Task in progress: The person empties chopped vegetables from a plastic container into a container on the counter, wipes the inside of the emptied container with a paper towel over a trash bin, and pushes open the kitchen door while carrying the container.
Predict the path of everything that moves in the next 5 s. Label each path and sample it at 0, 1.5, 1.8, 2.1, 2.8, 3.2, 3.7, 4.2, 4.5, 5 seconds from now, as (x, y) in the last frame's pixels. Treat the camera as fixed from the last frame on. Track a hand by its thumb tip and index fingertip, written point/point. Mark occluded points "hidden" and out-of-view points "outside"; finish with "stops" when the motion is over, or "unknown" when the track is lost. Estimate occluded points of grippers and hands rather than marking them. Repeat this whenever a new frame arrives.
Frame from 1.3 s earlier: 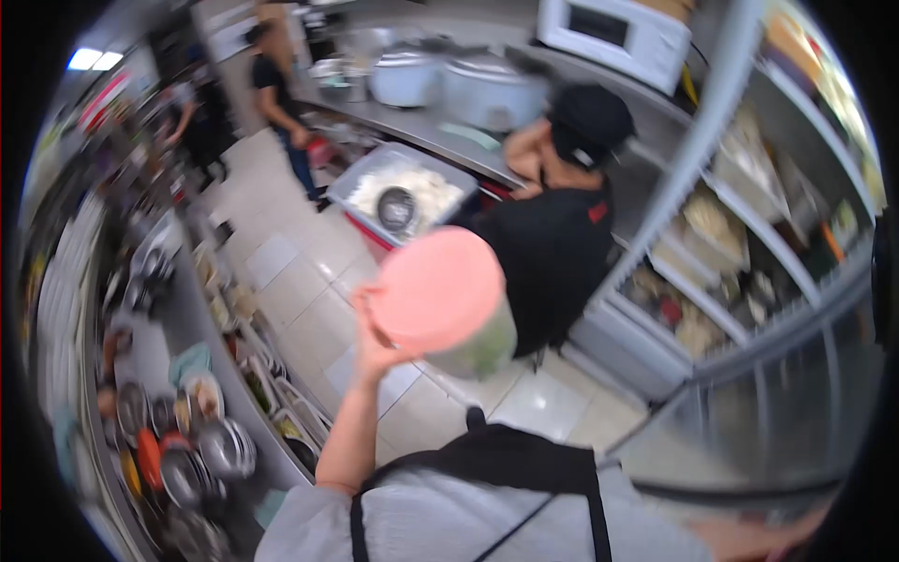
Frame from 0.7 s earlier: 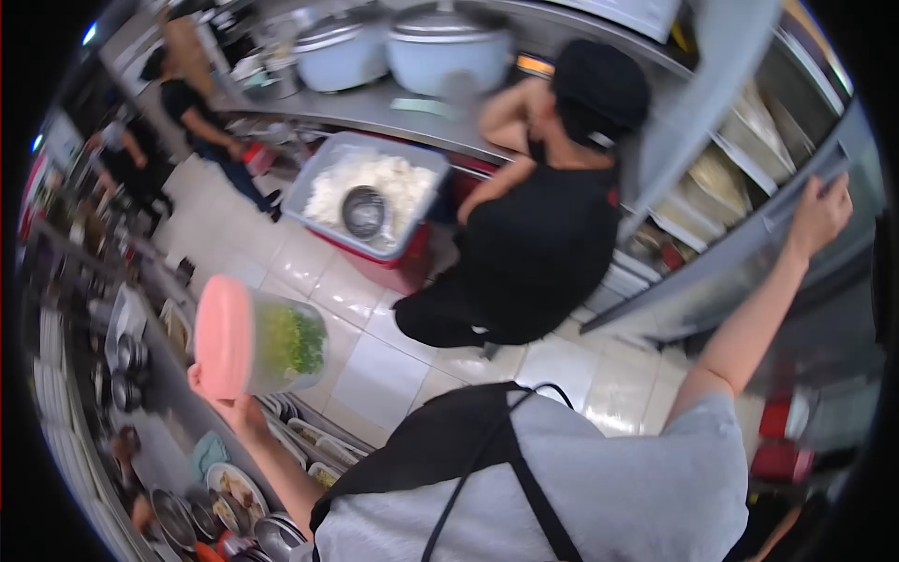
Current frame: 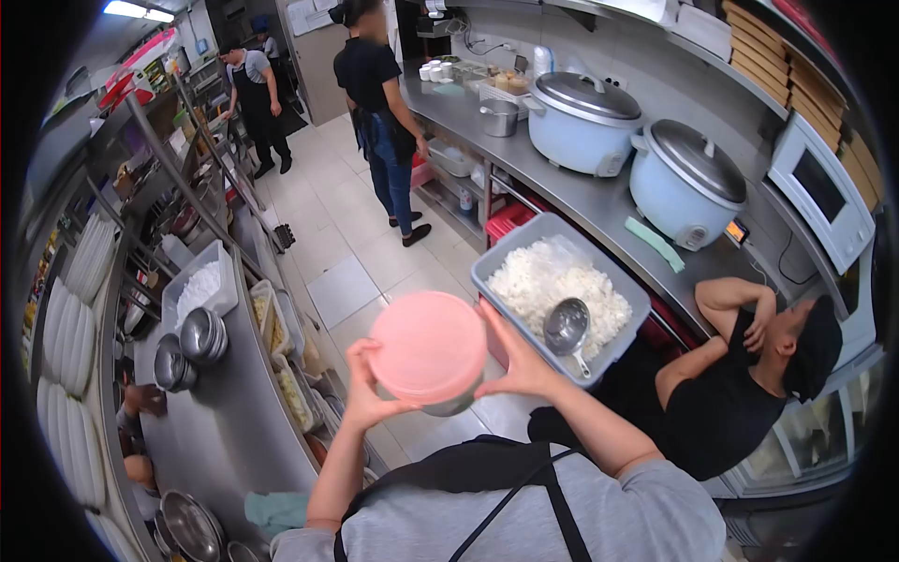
clear round plastic container: (441, 382) (433, 105) (448, 96) (455, 92) (450, 75) (459, 101) (451, 104) (451, 104) (451, 95) (458, 91)
pink round lid: (427, 347) (443, 110) (453, 101) (461, 96) (476, 73) (484, 82) (477, 109) stops
white rectangular tray of chopped greens: hidden hidden hidden (475, 68) (475, 68) (475, 68) (475, 68) (475, 68) (473, 60) (448, 64)
left hand: (420, 405)/(371, 338) (431, 88)/(439, 88) (440, 87)/(444, 87) (444, 86)/(444, 89) (446, 56)/(453, 63) (446, 91)/(449, 89) (453, 64)/(453, 65) (468, 71)/(469, 71) (467, 64)/(467, 64) (435, 71)/(439, 70)
right hand: (475, 394)/(488, 305) (430, 114)/(454, 97) (441, 101)/(463, 88) (447, 97)/(470, 88) (474, 62)/(483, 60) (478, 72)/(484, 63) (463, 105)/(462, 99) (464, 105)/(466, 101) (465, 89)/(469, 92) (468, 85)/(470, 85)

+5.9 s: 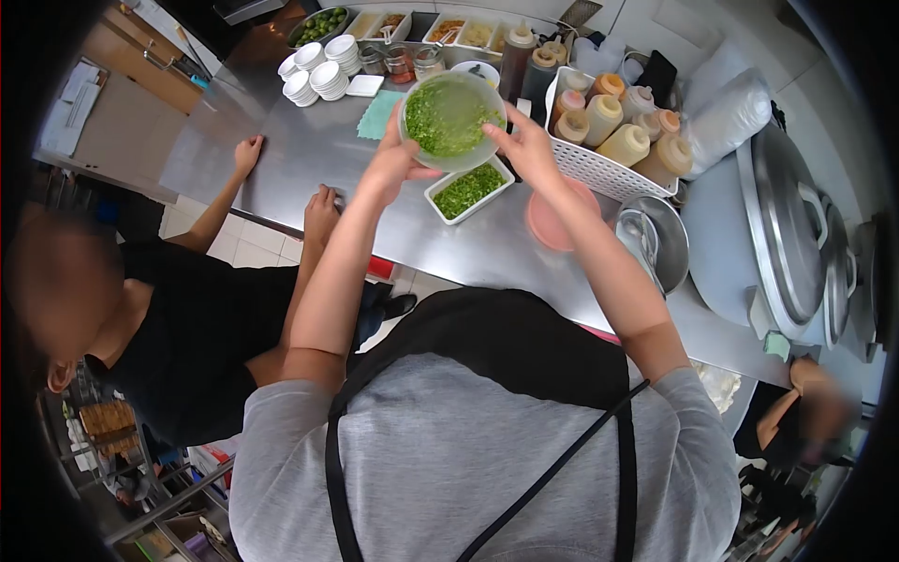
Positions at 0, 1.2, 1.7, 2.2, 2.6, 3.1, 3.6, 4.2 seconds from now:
clear round plastic container: (452, 121) (442, 124) (443, 123) (439, 117) (439, 119) (442, 119) (441, 120) (416, 119)
left hand: (422, 145)/(405, 105) (423, 167)/(416, 115) (421, 170)/(412, 118) (416, 170)/(407, 118) (415, 170)/(407, 120) (419, 166)/(410, 117) (415, 153)/(401, 106) (397, 137)/(404, 130)
right hand: (491, 127)/(497, 107) (449, 132)/(445, 128) (454, 160)/(445, 156) (452, 159)/(438, 155) (460, 171)/(444, 169) (478, 167)/(464, 168) (450, 134)/(442, 131) (420, 91)/(410, 88)

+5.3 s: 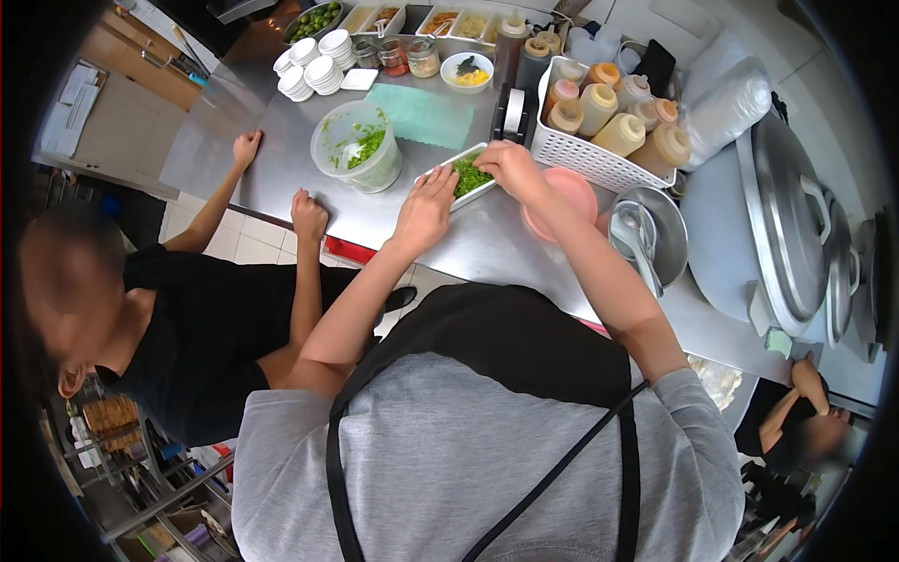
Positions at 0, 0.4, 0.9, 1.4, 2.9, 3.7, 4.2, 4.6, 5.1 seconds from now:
white rectangular tray of chopped greens: (462, 177) (453, 178) (462, 158) (399, 6) hidden hidden hidden hidden hidden
left hand: (448, 195)/(455, 174) (454, 193)/(444, 155) (455, 187)/(439, 128) (404, 19)/(383, 8) (673, 276)/(704, 264) outside outside outside outside
right hand: (484, 168)/(479, 164) (471, 184)/(470, 187) (496, 150)/(482, 140) (562, 184)/(562, 175) (602, 427)/(606, 424) outside outside outside outside

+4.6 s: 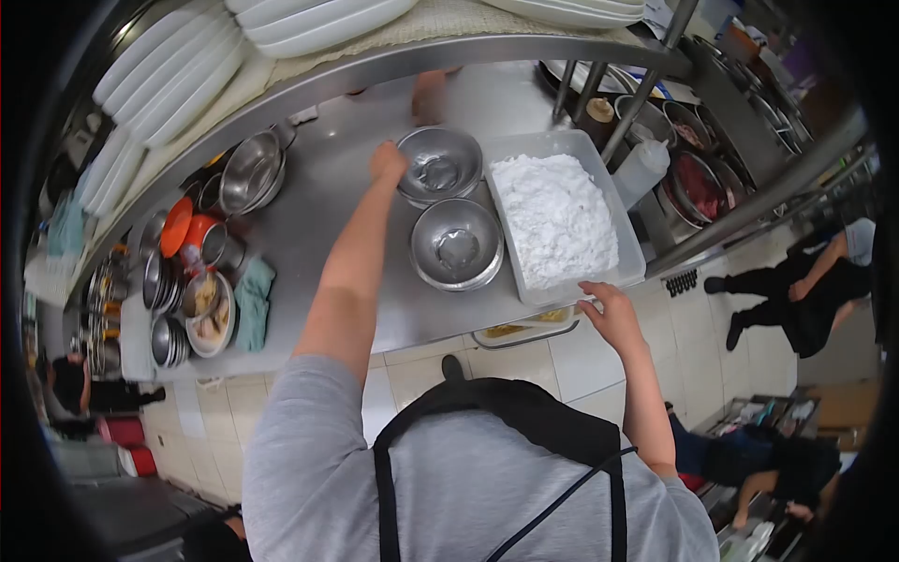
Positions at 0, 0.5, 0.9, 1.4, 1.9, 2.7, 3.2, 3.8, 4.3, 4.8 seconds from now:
steel bowl: hidden (435, 190) (436, 166) (435, 119) (563, 166) (708, 452) (743, 428) (739, 399) (709, 459) (694, 554)
small stack of steel bowls: (438, 163) (430, 144) (338, 144) (332, 145) (423, 155) (459, 173) (459, 173) hidden hidden hidden
left hand: (402, 154)/(390, 148) (385, 145)/(383, 139) (301, 161)/(301, 155) (295, 162)/(294, 158) (382, 156)/(380, 143) (675, 376)/(691, 355) (713, 421)/(743, 414) (729, 374)/(746, 368) (712, 436)/(726, 438) (700, 534)/(707, 536)
right hand: (584, 304)/(585, 286) (528, 202)/(529, 190) (470, 146)/(472, 137) (464, 116)/(455, 106) (600, 182)/(616, 163) (701, 476)/(728, 461) (688, 482)/(704, 491) (691, 480)/(697, 485) (660, 542)/(659, 542) outside

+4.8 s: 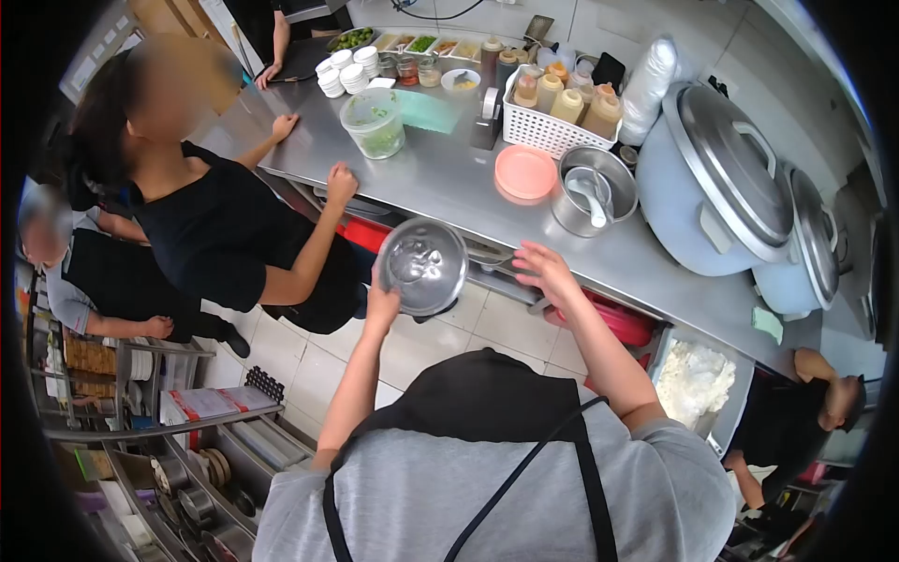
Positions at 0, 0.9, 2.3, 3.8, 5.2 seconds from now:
clear round plastic container: (374, 124) (373, 121) (454, 110) (446, 106) (435, 101)
steel bowl: (421, 266) (393, 225) (452, 175) stops
left hand: (395, 292)/(387, 261) (379, 246)/(364, 228) (434, 137)/(407, 109) (417, 138)/(407, 98) (413, 135)/(414, 94)
right hand: (522, 251)/(518, 243) (392, 112)/(394, 113) (443, 104)/(440, 93) (419, 109)/(418, 97) (423, 107)/(424, 89)

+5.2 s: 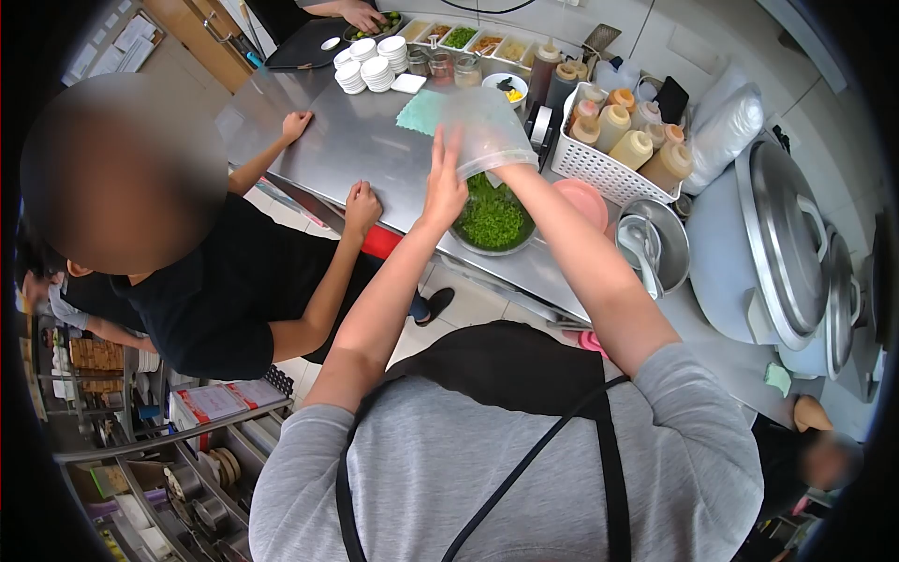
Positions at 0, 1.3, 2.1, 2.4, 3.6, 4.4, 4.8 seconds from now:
white paper towel: (493, 176) hidden hidden hidden (486, 165) (507, 177) (515, 201)
left hand: (453, 173)/(458, 124) (455, 176)/(463, 124) (454, 174)/(449, 120) (449, 154)/(428, 109) (464, 173)/(453, 121) (459, 165)/(461, 114) (455, 162)/(459, 113)
right hand: (464, 130)/(466, 106) (474, 144)/(470, 121) (496, 179)/(480, 164) (479, 141)/(470, 124) (481, 134)/(477, 125) (480, 129)/(482, 108) (502, 159)/(485, 145)

